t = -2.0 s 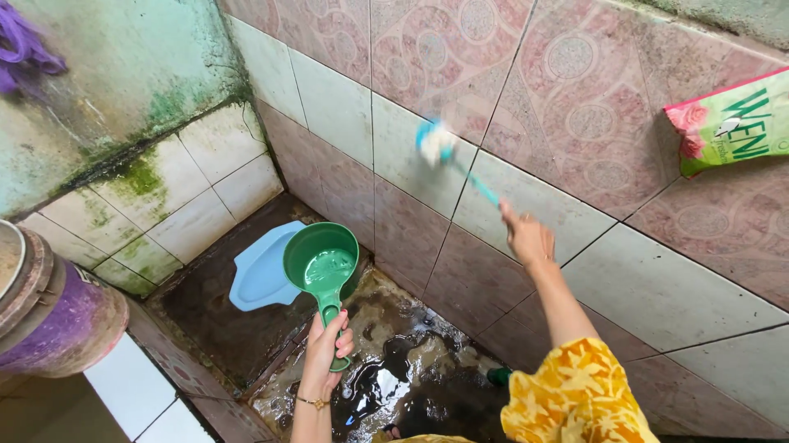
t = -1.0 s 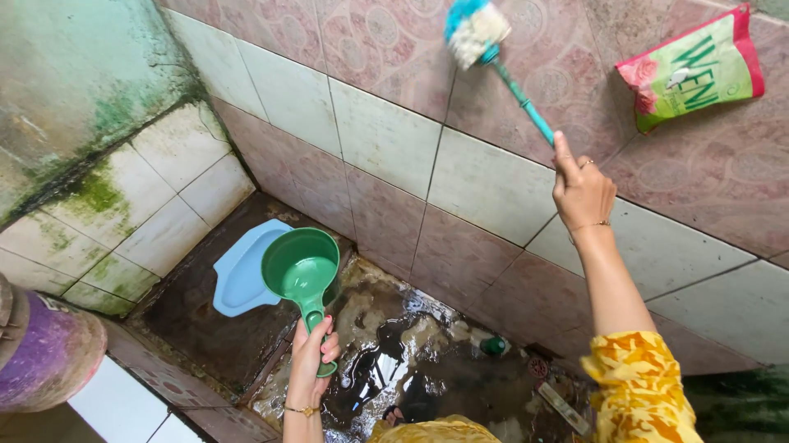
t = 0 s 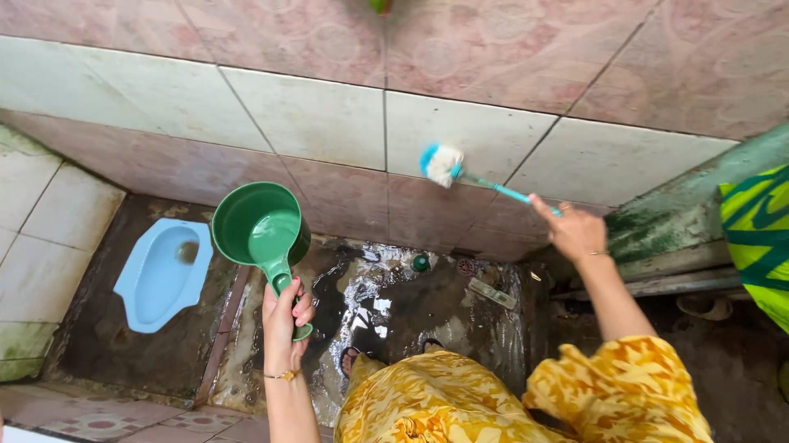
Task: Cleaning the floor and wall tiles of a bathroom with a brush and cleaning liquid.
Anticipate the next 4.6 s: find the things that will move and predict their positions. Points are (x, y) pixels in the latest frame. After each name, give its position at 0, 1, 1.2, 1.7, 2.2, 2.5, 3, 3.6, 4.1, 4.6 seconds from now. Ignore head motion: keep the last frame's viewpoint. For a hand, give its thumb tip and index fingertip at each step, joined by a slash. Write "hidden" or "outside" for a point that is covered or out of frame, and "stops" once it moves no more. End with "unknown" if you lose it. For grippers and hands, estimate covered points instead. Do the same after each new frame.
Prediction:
turquoise toilet brush with white bristles: (476, 180) (542, 191) (525, 227) (574, 184) (517, 180) (475, 175) (358, 161) (397, 148) (386, 133) (393, 156)
green plastic water dipper: (260, 233) (361, 222) (359, 224) (332, 214) (209, 242) (174, 236) (182, 240) (137, 273) (191, 262) (228, 290)
left hand: (295, 282)/(289, 279) (388, 271)/(380, 271) (386, 275)/(378, 275) (349, 266)/(343, 267) (236, 292)/(230, 291) (201, 290)/(196, 289) (207, 289)/(202, 288) (175, 318)/(169, 319) (231, 298)/(226, 299) (274, 310)/(267, 314)
right hand: (552, 230)/(526, 200) (582, 252)/(582, 232) (563, 285)/(560, 265) (529, 258)/(546, 239) (484, 212)/(465, 220) (447, 217)/(428, 227) (335, 227)/(344, 210) (443, 227)/(436, 203) (455, 202)/(442, 179) (464, 190)/(448, 174)

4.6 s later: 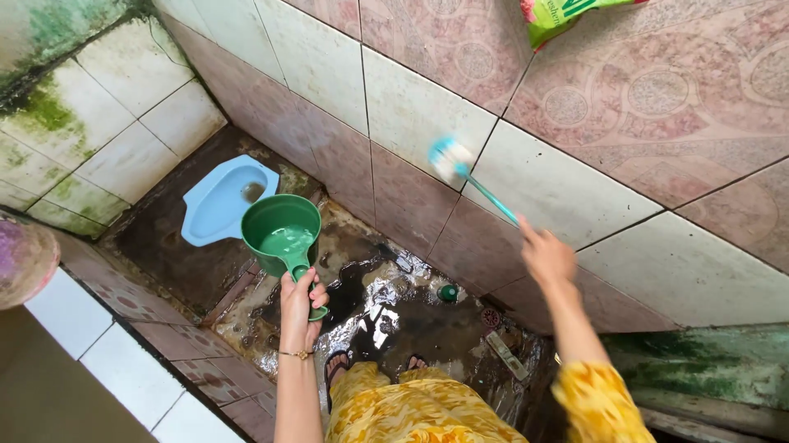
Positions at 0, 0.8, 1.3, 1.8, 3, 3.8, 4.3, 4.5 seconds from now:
turquoise toilet brush with white bristles: (472, 181) (328, 39) (337, 114) (301, 115) (361, 126) (472, 250) (483, 315) (458, 320)
green plastic water dipper: (282, 235) (205, 185) (151, 137) (148, 130) (206, 147) (318, 222) (207, 367) (168, 442)
left hand: (311, 270)/(304, 271) (237, 222)/(230, 222) (178, 175)/(173, 177) (173, 165)/(168, 167) (230, 187)/(222, 187) (339, 260)/(332, 261) (258, 381)/(258, 385) (228, 434)/(230, 437)
right hand: (527, 240)/(518, 218) (379, 108)/(377, 89) (376, 144)/(370, 131) (328, 128)/(332, 130) (408, 169)/(399, 147) (502, 276)/(503, 270) (496, 346)/(501, 341) (473, 353)/(477, 347)

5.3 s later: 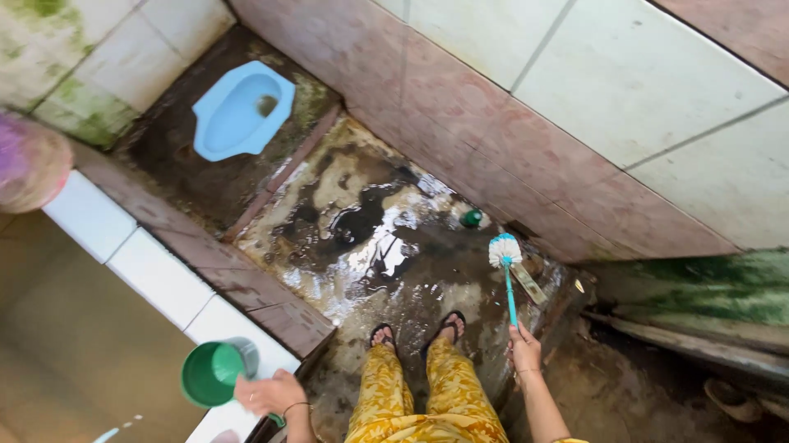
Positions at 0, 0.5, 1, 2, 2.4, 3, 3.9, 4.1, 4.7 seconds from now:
turquoise toilet brush with white bristles: (508, 278) (530, 294) (510, 266) (523, 263) (555, 246) (513, 278) (604, 142) (653, 151) (569, 89)
green bottle of cleaning liquid: (471, 219) (471, 219) (477, 223) (491, 257) (520, 293) (603, 160) (581, 147) (565, 131) (477, 116)
left hand: (282, 370)/(250, 375) (464, 269)/(463, 250) (477, 233)/(485, 220) (490, 263)/(496, 254) (513, 307)/(520, 265) (621, 160)/(616, 168) (602, 136)/(607, 151) (588, 114)/(597, 134) (481, 97)/(498, 116)
right hand: (512, 327)/(512, 319) (526, 318)/(524, 317) (501, 289)/(499, 287) (483, 291)/(512, 279) (505, 309)/(522, 292) (526, 302)/(541, 291) (663, 210)/(650, 178) (701, 243)/(698, 213) (613, 171)/(611, 149)

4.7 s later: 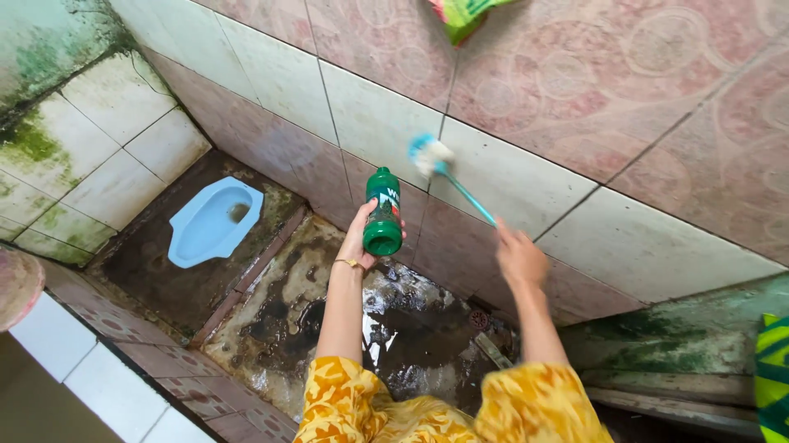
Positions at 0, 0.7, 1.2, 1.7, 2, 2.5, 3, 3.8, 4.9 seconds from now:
turquoise toilet brush with white bristles: (455, 183) (398, 173) (363, 158) (367, 112) (384, 174) (387, 183) (384, 181) (373, 130) (376, 146)
green bottle of cleaning liquid: (382, 212) (308, 148) (316, 136) (282, 170) (259, 181) (248, 164) (245, 161) (229, 161) (217, 146)
left hand: (372, 199)/(394, 211) (298, 135)/(322, 148) (306, 125)/(327, 139) (280, 168)/(292, 173) (263, 183)/(265, 184) (256, 172)/(248, 168) (259, 172)/(241, 165) (246, 169)/(224, 163) (234, 156)/(212, 147)
right hand: (504, 244)/(499, 227) (430, 224)/(432, 210) (401, 196)/(398, 182) (414, 174)/(408, 155) (428, 211)/(416, 188) (425, 226)/(417, 202) (420, 230)/(413, 203) (411, 196)/(402, 167) (407, 209)/(399, 178)

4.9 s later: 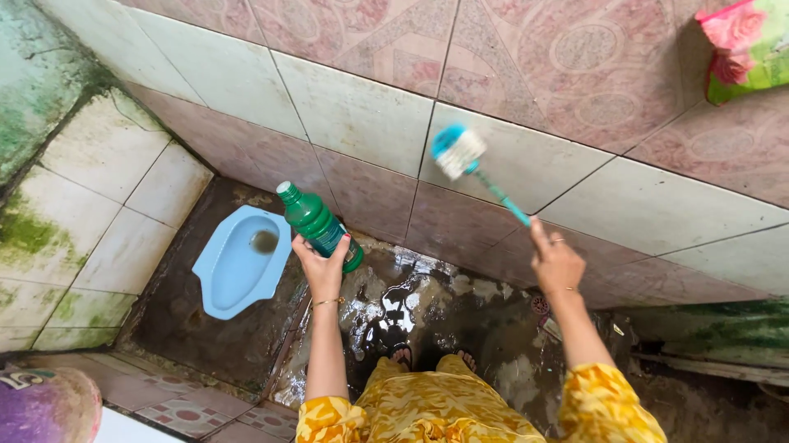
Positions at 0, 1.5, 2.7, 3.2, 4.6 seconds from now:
turquoise toilet brush with white bristles: (487, 182) (654, 250) (702, 302) (634, 271) (764, 328)
green bottle of cleaning liquid: (318, 226) (375, 229) (502, 230) (460, 273) (565, 314)
left hand: (344, 237)/(308, 227) (403, 243)/(367, 229) (524, 249)/(487, 227) (486, 290)/(449, 269) (593, 332)/(548, 311)
right hand: (539, 252)/(532, 221) (683, 325)/(685, 300) (748, 367)/(743, 350) (665, 328)/(661, 315) (733, 352)/(722, 346)

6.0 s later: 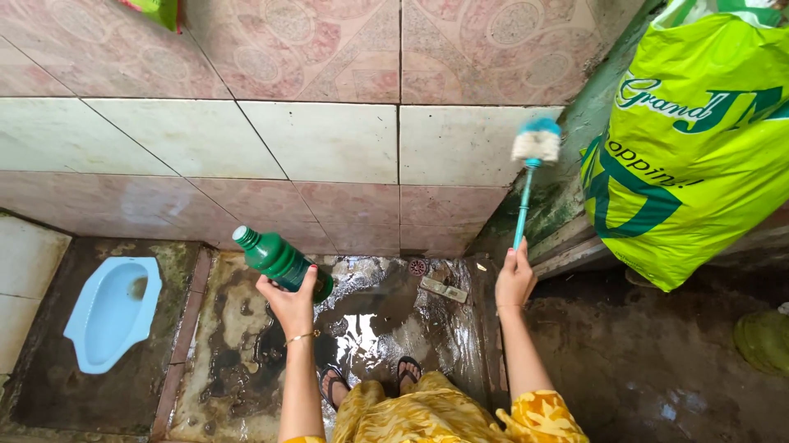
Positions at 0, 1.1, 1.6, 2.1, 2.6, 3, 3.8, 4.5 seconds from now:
turquoise toilet brush with white bristles: (528, 185) (353, 204) (305, 197) (294, 196) (72, 136) (110, 132) (257, 203) (290, 200)
green bottle of cleaning liquid: (282, 263) (187, 320) (96, 310) (35, 298) (34, 303) (36, 307) (114, 201) (193, 194)
left hand: (312, 266)/(272, 266) (219, 313)/(179, 329) (126, 302)/(89, 317) (67, 289)/(30, 304) (62, 294)/(30, 310) (61, 296)/(30, 314) (100, 193)/(128, 193) (182, 183)/(209, 188)
right hand: (505, 246)/(513, 230) (399, 217)/(393, 208) (346, 211)/(347, 200) (328, 218)/(330, 206) (149, 167)/(146, 158) (175, 168)/(174, 160) (289, 231)/(299, 224) (327, 224)/(334, 218)

